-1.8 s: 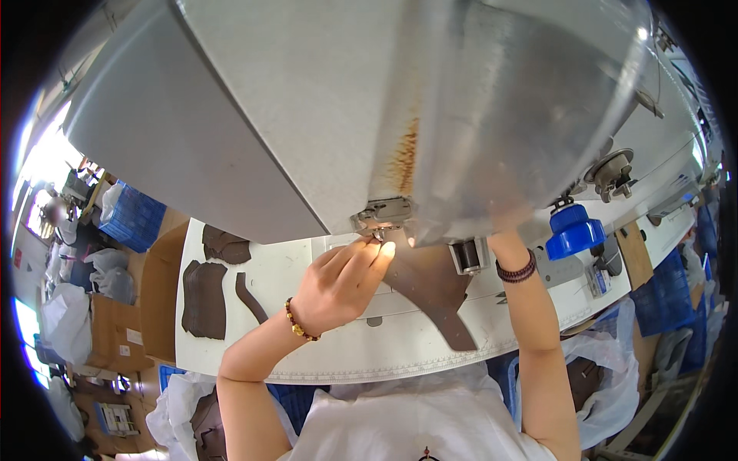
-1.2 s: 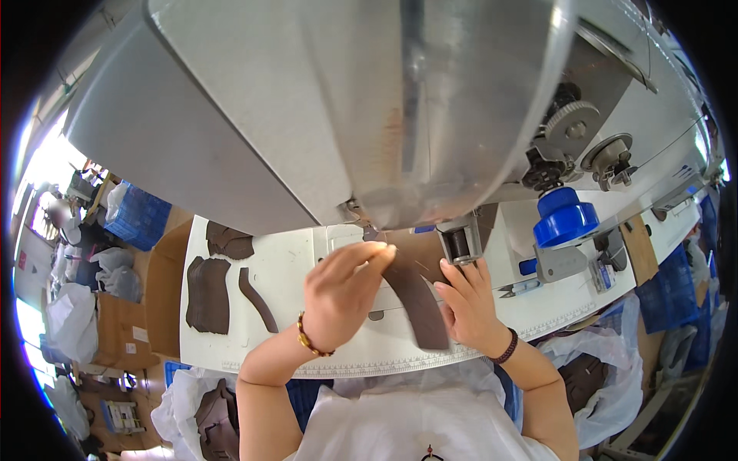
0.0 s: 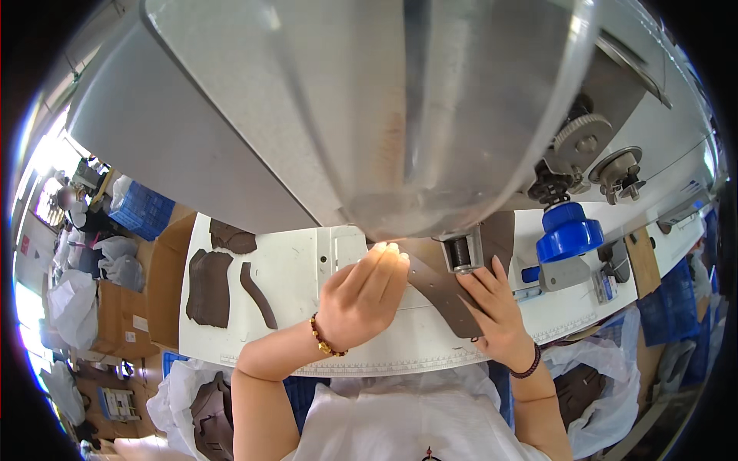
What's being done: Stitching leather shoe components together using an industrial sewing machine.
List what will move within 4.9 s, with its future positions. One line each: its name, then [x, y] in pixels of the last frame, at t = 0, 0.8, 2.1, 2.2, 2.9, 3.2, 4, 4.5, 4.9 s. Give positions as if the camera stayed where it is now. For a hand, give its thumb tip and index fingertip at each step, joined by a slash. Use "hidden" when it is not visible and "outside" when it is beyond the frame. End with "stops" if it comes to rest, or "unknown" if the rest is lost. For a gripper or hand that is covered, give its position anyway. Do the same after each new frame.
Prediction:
brown leather panel with zipper: [447, 277] [446, 281] [437, 284] [437, 286] [439, 276] [439, 272] [434, 251] [421, 251] [412, 254]
left hand: [387, 272]/[399, 261] [368, 263]/[385, 249] [372, 273]/[385, 263] [372, 272]/[386, 259] [370, 289]/[384, 282] [372, 289]/[381, 284] [368, 263]/[382, 253] [432, 329]/[422, 313] [430, 297]/[422, 300]
right hand: [473, 324]/[456, 295] [415, 339]/[416, 320] [399, 350]/[392, 330] [401, 346]/[393, 329] [408, 338]/[403, 320] [408, 338]/[402, 322] [411, 305]/[404, 283] [427, 311]/[438, 288] [436, 280]/[457, 276]

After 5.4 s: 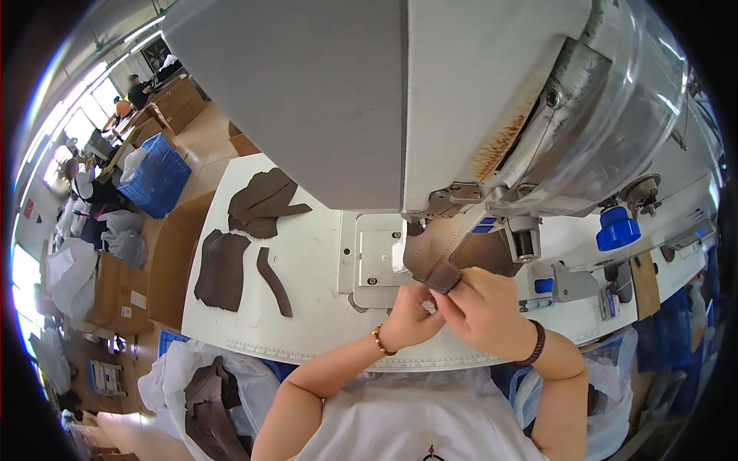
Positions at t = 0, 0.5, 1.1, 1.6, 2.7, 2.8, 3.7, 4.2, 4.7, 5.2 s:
brown leather panel with zipper: [452, 251] [458, 258] [450, 249] [449, 248] [441, 245] [437, 243] hidden hidden hidden [485, 270]
left hand: [449, 302]/[454, 295] [475, 301]/[475, 313] [421, 333]/[428, 320] [410, 277]/[419, 270] [405, 264]/[417, 259] [405, 258]/[418, 253] [395, 250]/[406, 247] [396, 236]/[393, 238] [399, 237]/[388, 244] [429, 292]/[414, 311]
right hand: [440, 296]/[446, 290] [493, 214]/[499, 217] [454, 291]/[445, 270] [461, 291]/[452, 272] [463, 292]/[454, 270] [465, 285]/[454, 262] [473, 262]/[470, 237] [477, 248]/[479, 237] [477, 247]/[461, 229] [423, 331]/[433, 303]

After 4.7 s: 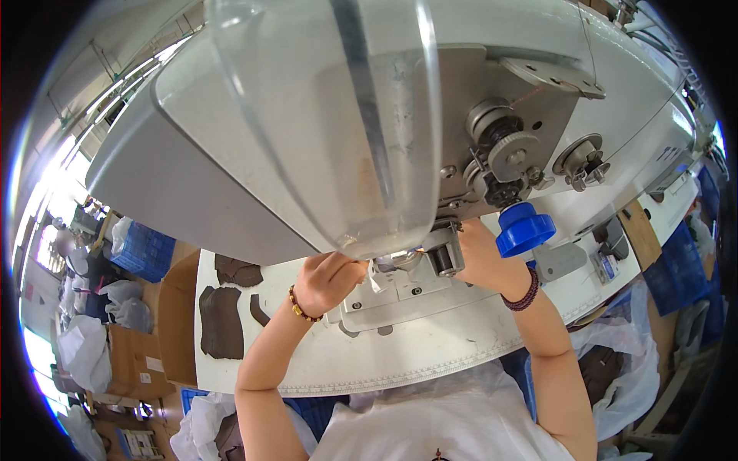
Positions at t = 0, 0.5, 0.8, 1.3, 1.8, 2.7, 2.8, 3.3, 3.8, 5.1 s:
brown leather panel with zipper: hidden [456, 274] [461, 317] [191, 418] [250, 458] hidden hidden hidden hidden hidden
brown leather panel with round badge: hidden hidden hidden hidden hidden hidden hidden hidden [576, 396] [447, 306]
left hand: [365, 262]/[355, 271] [407, 307]/[399, 327] [417, 343]/[414, 350] [170, 454]/[143, 426] [249, 443]/[219, 438] [325, 392]/[322, 374] [386, 374]/[390, 342] [406, 397]/[429, 360] [346, 386]/[355, 360] [296, 247]/[305, 245]
right hand: [442, 254]/[418, 242] [407, 345]/[407, 319] [504, 335]/[553, 265] [428, 398]/[429, 333] [464, 344]/[460, 303] [558, 295]/[568, 276] [565, 294]/[575, 276] [604, 369]/[608, 368] [579, 375]/[583, 377] [463, 230]/[471, 222]

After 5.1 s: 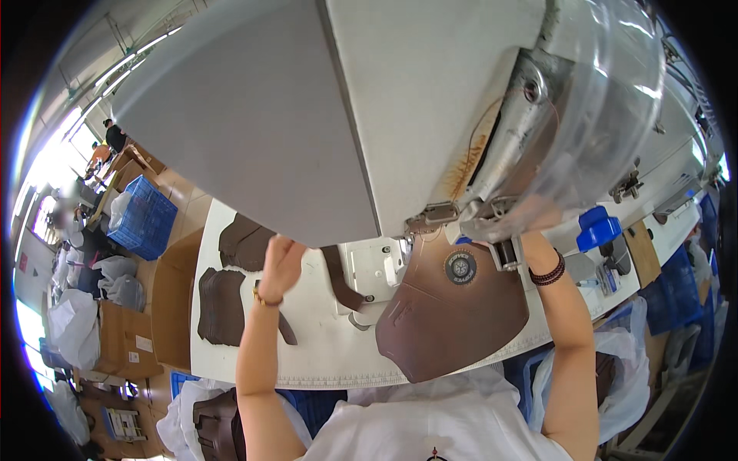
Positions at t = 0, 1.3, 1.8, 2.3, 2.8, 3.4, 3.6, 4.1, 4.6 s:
curved brown leather strip: [340, 285] [368, 336] [373, 337] [380, 335] [382, 330] [377, 327] [377, 322] [375, 329] [379, 329]
left hand: [305, 238]/[315, 237] [390, 288]/[402, 279] [389, 291]/[405, 280] [391, 281]/[408, 268] [395, 280]/[410, 267] [390, 279]/[406, 263] [386, 280]/[405, 257] [381, 307]/[396, 290] [386, 303]/[397, 293]
right hand: [472, 231]/[480, 223] [469, 260]/[455, 232] [466, 256]/[453, 229] [480, 240]/[462, 231] [463, 213]/[452, 207] [439, 202]/[436, 187] [469, 226]/[464, 206] [450, 342]/[432, 323] [449, 342]/[433, 321]

